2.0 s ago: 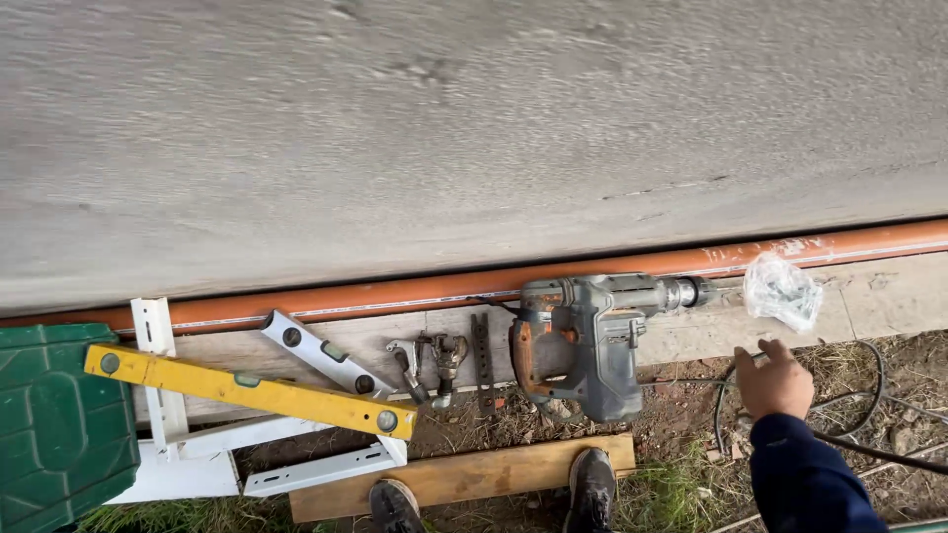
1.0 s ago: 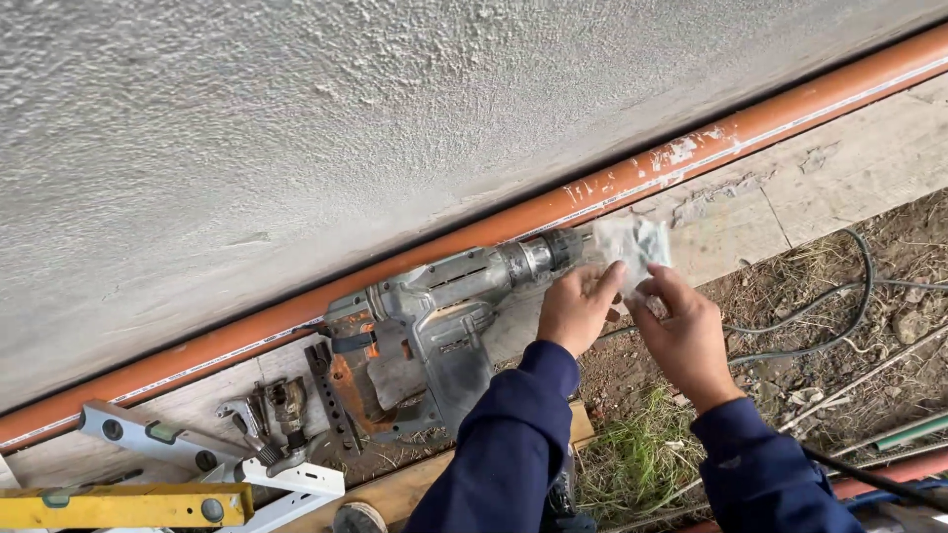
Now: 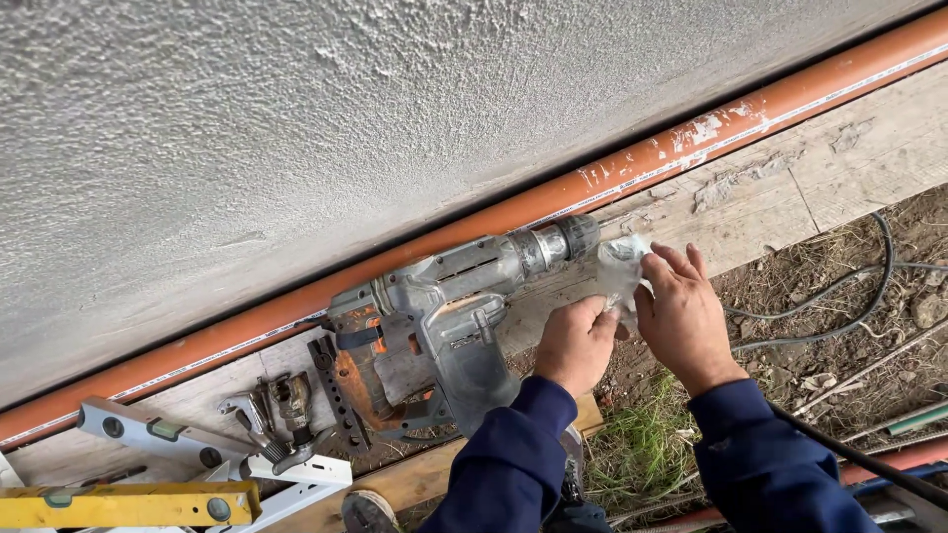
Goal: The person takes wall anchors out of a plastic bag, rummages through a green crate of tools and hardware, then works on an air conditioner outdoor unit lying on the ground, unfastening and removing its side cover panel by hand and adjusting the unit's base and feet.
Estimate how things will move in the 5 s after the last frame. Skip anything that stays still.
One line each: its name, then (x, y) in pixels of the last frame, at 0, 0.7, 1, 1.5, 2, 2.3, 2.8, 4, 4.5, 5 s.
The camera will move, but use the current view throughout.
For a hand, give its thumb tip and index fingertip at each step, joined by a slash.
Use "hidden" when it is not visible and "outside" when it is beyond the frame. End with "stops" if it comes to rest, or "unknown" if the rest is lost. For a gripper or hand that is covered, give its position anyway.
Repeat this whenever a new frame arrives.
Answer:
clear plastic bag: (622, 274) (591, 283) (596, 274) (632, 287) (634, 298) (620, 287) (618, 288) (612, 289) (626, 289) (633, 287)
grey wall anchor: hidden hidden hidden (721, 232) (701, 231) stops
grey wall anchor: hidden hidden hidden hidden hidden hidden hidden hidden (645, 271) (751, 199)
left hand: (620, 307)/(620, 318) (596, 302)/(598, 310) (594, 298)/(596, 307) (602, 295)/(610, 308) (624, 313)/(624, 312) (616, 321)/(609, 323) (600, 304)/(603, 307) (596, 309)/(598, 309) (598, 302)/(603, 305) (602, 311)/(608, 309)
right hand: (641, 291)/(640, 267) (602, 285)/(606, 235) (606, 287)/(614, 250) (728, 245)/(762, 214) (705, 263)/(714, 249) (630, 294)/(634, 278) (630, 296)/(637, 281) (617, 294)/(612, 271) (650, 278)/(667, 244) (758, 205)/(773, 205)

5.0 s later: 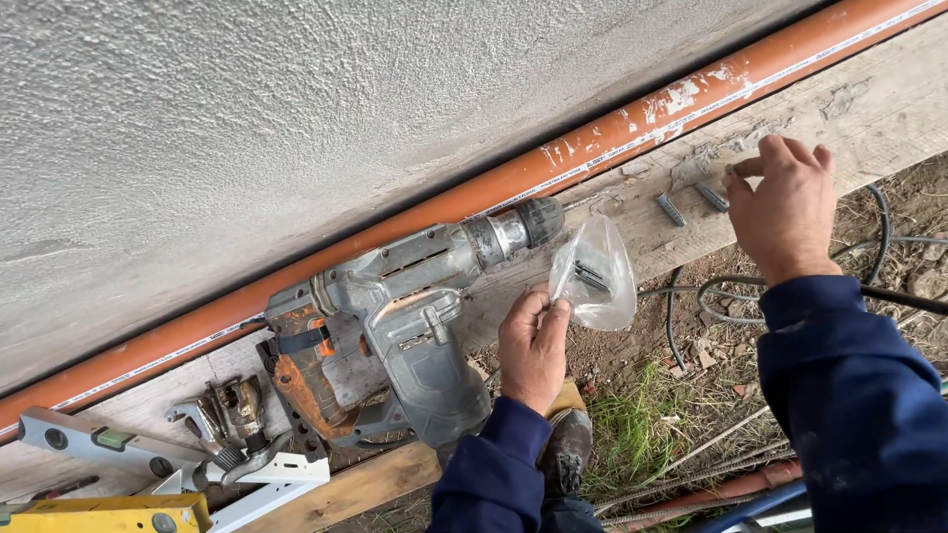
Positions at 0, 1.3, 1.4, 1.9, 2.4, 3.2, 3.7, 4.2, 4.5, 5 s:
grey wall anchor: hidden (646, 251) (700, 221) (775, 139) (743, 179) stops
left hand: (563, 302)/(570, 299) (569, 301)/(568, 303) (570, 300)/(570, 302) (568, 301)/(570, 302) (564, 303)/(567, 301) (570, 308)/(566, 310) (574, 309)/(572, 307) (559, 291)/(571, 270) (567, 279)/(570, 246) (551, 277)/(558, 266)
right hand: (737, 179)/(753, 178) (657, 244)/(671, 211) (720, 208)/(739, 178) (754, 169)/(771, 169) (683, 219)/(696, 197) (590, 287)/(594, 252) (596, 283)/(602, 243) (594, 291)/(591, 244) (593, 292)/(595, 243) (601, 289)/(612, 274)

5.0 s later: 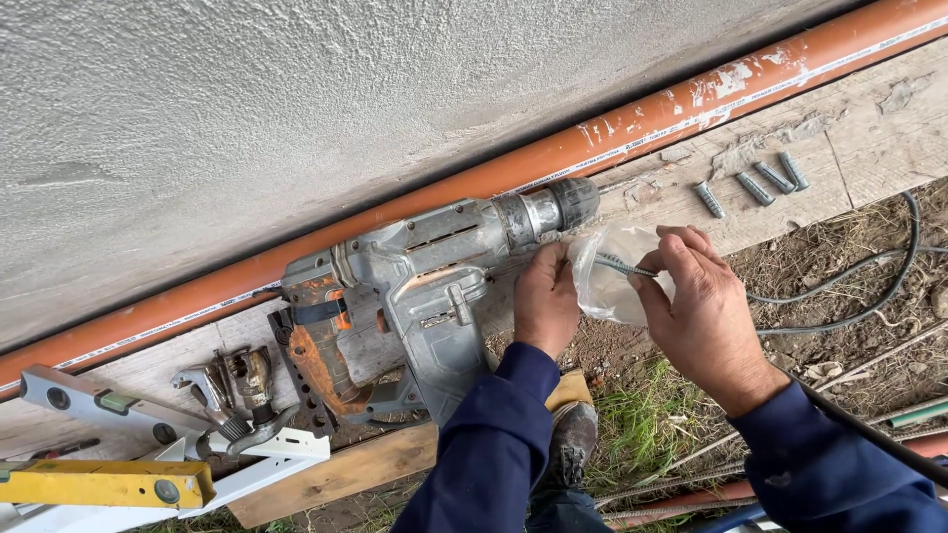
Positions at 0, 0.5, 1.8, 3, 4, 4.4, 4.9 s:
clear plastic bag: (613, 274) (617, 263) (607, 248) (600, 266) (595, 271) (591, 266) (585, 261)
silver hex-head screw: hidden hidden (710, 201) (812, 157) stops
left hand: (577, 266)/(585, 255) (580, 270)/(587, 266) (558, 272)/(567, 267) (565, 303)/(581, 294) (560, 287)/(570, 284) (553, 282)/(558, 280) (553, 284)/(562, 280)
right hand: (636, 279)/(650, 264) (619, 284)/(623, 257) (719, 229)/(720, 208) (629, 289)/(622, 262) (597, 308)/(582, 263) (596, 297)/(581, 256) (590, 286)/(585, 235)

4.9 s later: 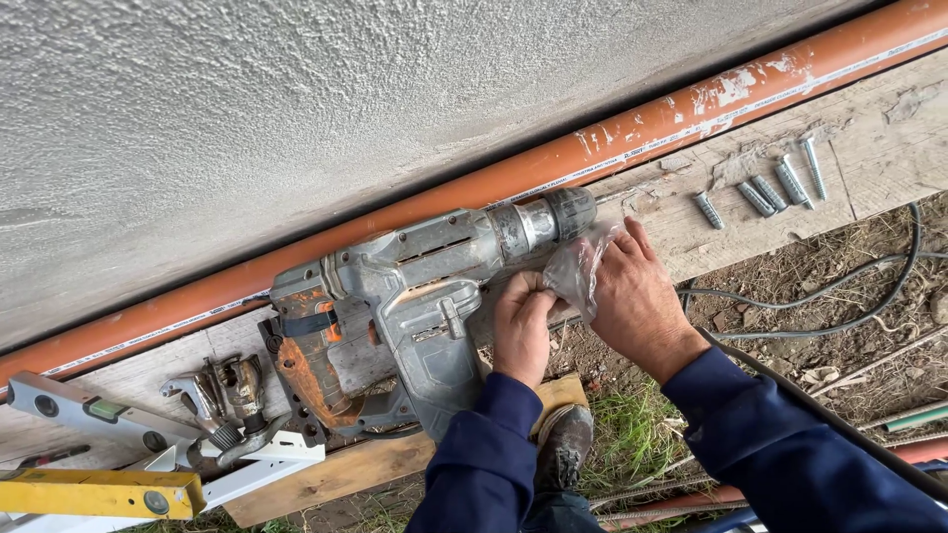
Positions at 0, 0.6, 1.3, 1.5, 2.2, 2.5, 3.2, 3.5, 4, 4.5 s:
clear plastic bag: (579, 271) (578, 275) (597, 285) (595, 280) (558, 277) (557, 280) (562, 280) (552, 300) stops
silver hex-head screw: hidden hidden (680, 234) (670, 217) (640, 176) (645, 215) (704, 232) (704, 232) (704, 232) hidden
silver hex-head screw: hidden hidden (735, 225) (712, 224) (731, 231) (731, 231) (731, 231) (731, 231) hidden hidden
left hand: (547, 291)/(557, 288) (538, 295)/(553, 289) (516, 312)/(530, 312) (519, 310)/(528, 313) (542, 336)/(497, 309) (545, 336)/(498, 307) (549, 315)/(490, 282) (561, 382)/(481, 334) outside outside
right hand: (584, 295)/(580, 243) (579, 300)/(576, 262) (712, 238)/(732, 234) (697, 236)/(721, 236) (624, 198)/(657, 181) (652, 227)/(667, 212) (723, 239)/(737, 241) (613, 289)/(637, 259) (587, 434)/(633, 370) outside

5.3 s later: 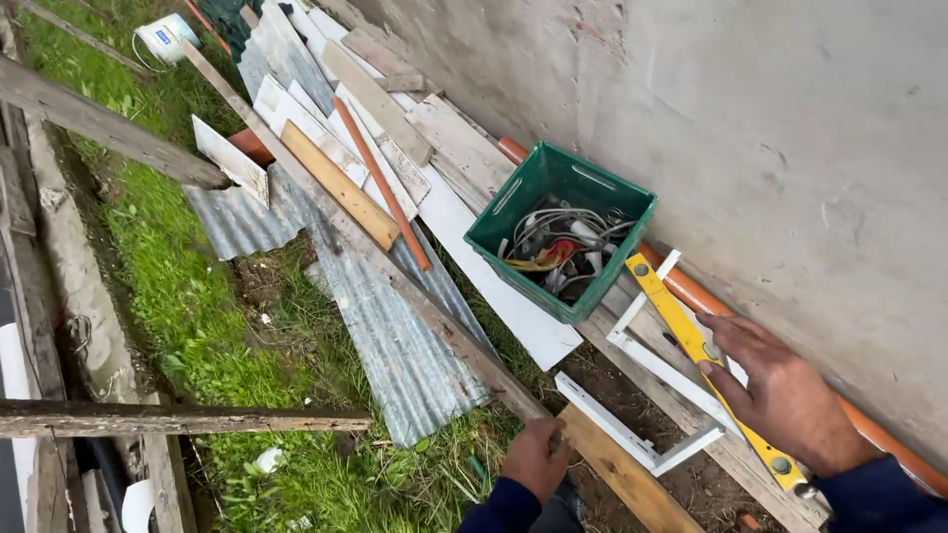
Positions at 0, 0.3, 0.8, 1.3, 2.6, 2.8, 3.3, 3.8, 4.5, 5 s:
green plastic crate: (561, 232) (561, 232) (561, 232) (573, 241) (569, 250) (573, 250) (571, 251) stops
yellow work glove: (533, 264) (533, 264) (533, 264) (536, 261) (528, 186) (539, 186) (525, 205) (510, 225) stops
tangle of white cables: (557, 232) (557, 232) (557, 232) (557, 232) (571, 186) (572, 191) (569, 194) (562, 207) stops
left hand: (571, 439)/(563, 423) (539, 400)/(534, 391) (533, 292)/(525, 278) (526, 269)/(521, 253) (524, 166)/(533, 150) (531, 177)/(540, 162) (532, 182)/(540, 174) (576, 290)/(581, 288) (531, 267)/(532, 270) (531, 259)/(533, 247)
right hand: (710, 362)/(716, 324) (734, 205)/(760, 196) (596, 210)/(600, 200) (591, 247)/(588, 245) (597, 255)/(594, 249) stops

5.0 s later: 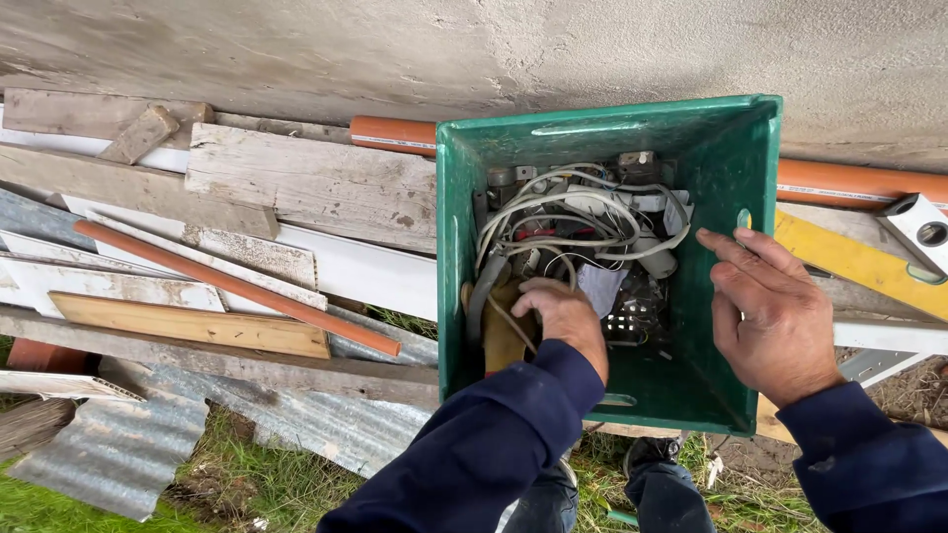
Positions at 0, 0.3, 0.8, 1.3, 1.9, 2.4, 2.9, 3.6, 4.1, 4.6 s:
green plastic crate: (606, 266) (605, 265) (598, 272) (600, 270) (600, 263) (596, 260) (575, 261) (563, 259) (543, 228) hidden
tangle of white cables: (575, 225) (572, 218) (562, 224) (530, 200) (540, 203) (549, 194) (548, 200) (548, 200) (548, 200) hidden
left hand: (559, 318)/(545, 293) (663, 294)/(669, 273) (610, 307)/(613, 288) (519, 310)/(510, 287) (540, 310)/(544, 279) (573, 284)/(568, 274) (569, 311)/(582, 284) (602, 390)/(603, 347) unknown
right hand: (724, 287)/(717, 281) (722, 282)/(716, 277) (723, 285)/(718, 278) (724, 283)/(718, 278) (728, 282)/(721, 279) (726, 282)/(718, 276) (731, 287)/(719, 275) (792, 377)/(795, 350) outside outside

